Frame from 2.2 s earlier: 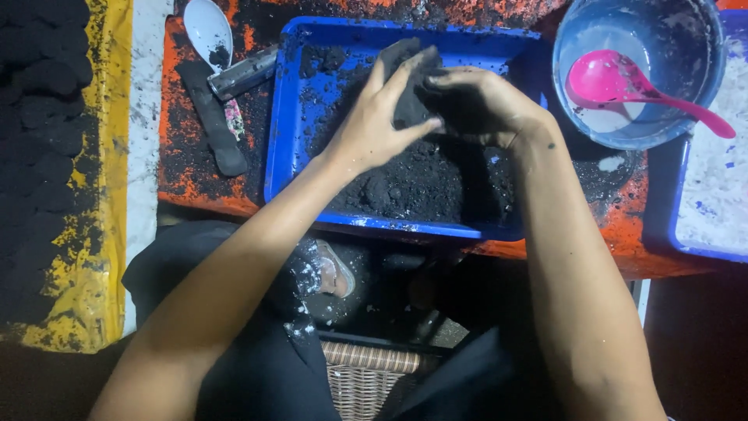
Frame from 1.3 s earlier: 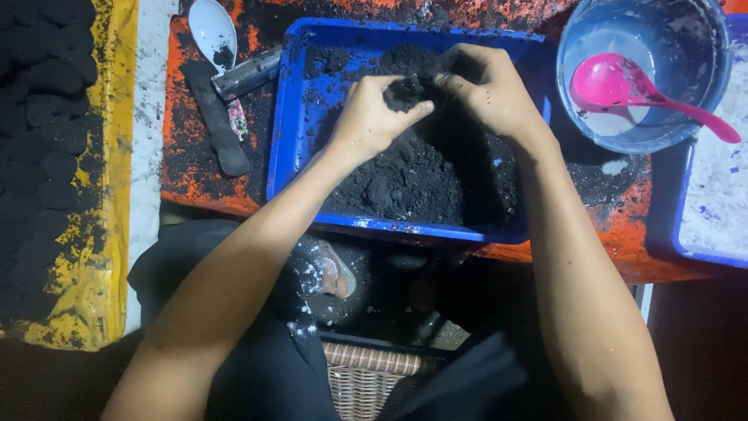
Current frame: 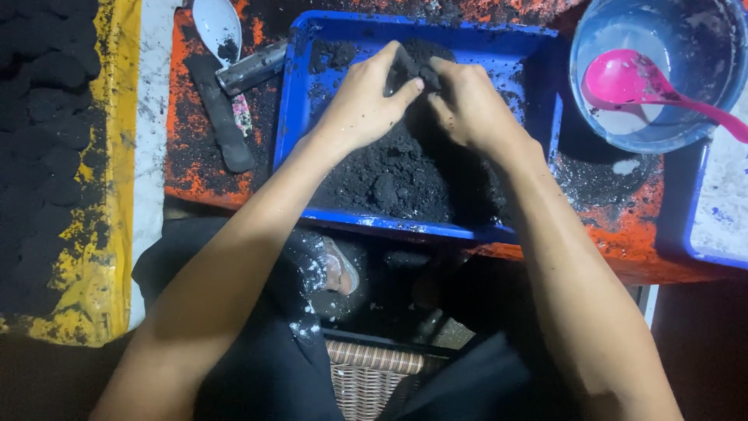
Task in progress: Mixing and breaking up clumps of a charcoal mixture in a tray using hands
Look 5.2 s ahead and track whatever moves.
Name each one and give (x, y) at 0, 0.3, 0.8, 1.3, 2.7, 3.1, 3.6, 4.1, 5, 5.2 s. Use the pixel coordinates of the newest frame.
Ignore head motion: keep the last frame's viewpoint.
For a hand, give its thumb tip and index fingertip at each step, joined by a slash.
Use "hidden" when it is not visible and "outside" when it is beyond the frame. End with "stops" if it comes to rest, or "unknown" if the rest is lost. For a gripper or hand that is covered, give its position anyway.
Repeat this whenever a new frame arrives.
black charcoal mixture: (411, 146) (410, 144) (408, 137) (405, 145) (393, 126) (401, 122) (393, 120) (402, 126) (394, 124) (395, 128)
left hand: (421, 82)/(408, 82) (412, 85)/(415, 65) (415, 74)/(417, 56) (405, 80)/(397, 57) (370, 113)/(341, 69) (410, 102)/(388, 86) (366, 76)/(364, 85) (367, 92)/(352, 139) (408, 103)/(384, 74) (397, 103)/(375, 79)
right hand: (435, 94)/(430, 98) (425, 108)/(442, 118) (412, 110)/(408, 67) (412, 107)/(428, 117) (414, 205)/(428, 88) (393, 177)/(406, 82) (405, 120)/(424, 77) (435, 102)/(439, 122) (393, 155)/(401, 71) (404, 152)/(408, 84)

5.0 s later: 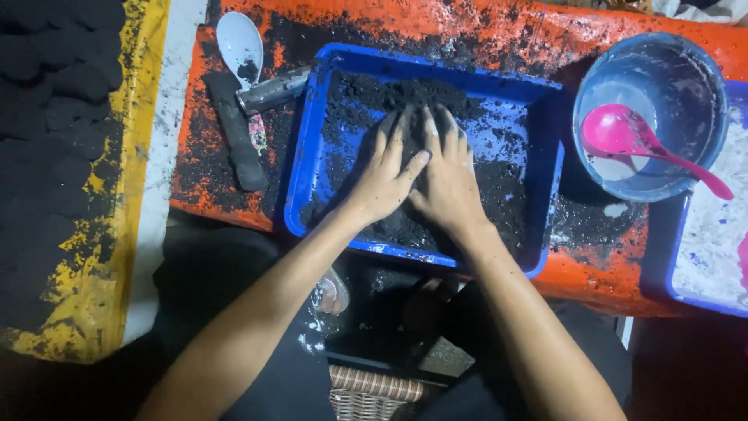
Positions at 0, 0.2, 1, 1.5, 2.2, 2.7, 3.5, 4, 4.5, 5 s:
black charcoal mixture: (414, 158) (411, 159) (424, 157) (430, 160) (419, 156) (421, 154) (430, 146) (410, 155) (393, 151) (394, 149)
left hand: (434, 143)/(408, 110) (418, 138)/(396, 112) (399, 139)/(385, 174) (407, 137)/(386, 86) (447, 154)/(415, 108) (430, 142)/(417, 114) (440, 157)/(416, 93) (387, 106)/(359, 104) (373, 101)/(372, 137) (353, 86)/(366, 103)
right hand: (407, 184)/(424, 110) (415, 182)/(426, 119) (472, 135)/(475, 152) (480, 153)/(501, 108) (407, 178)/(422, 113) (422, 154)/(422, 140) (437, 136)/(435, 111) (431, 126)/(432, 122) (396, 144)/(395, 131) (403, 143)/(410, 106)

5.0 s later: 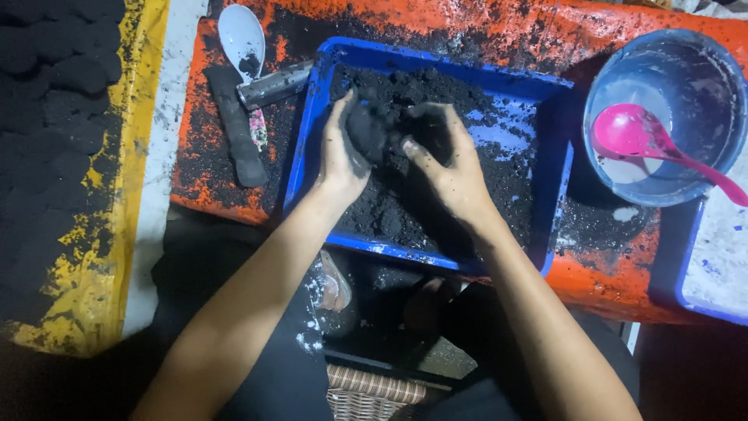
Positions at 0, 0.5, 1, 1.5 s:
black charcoal mixture: (395, 150) (413, 146) (405, 156) (410, 151)
left hand: (354, 84)/(368, 101) (418, 109)/(413, 86) (426, 128)/(402, 121) (402, 106)/(407, 110)
right hand: (405, 144)/(413, 105) (413, 148)/(430, 103) (420, 173)/(417, 128) (410, 155)/(427, 113)

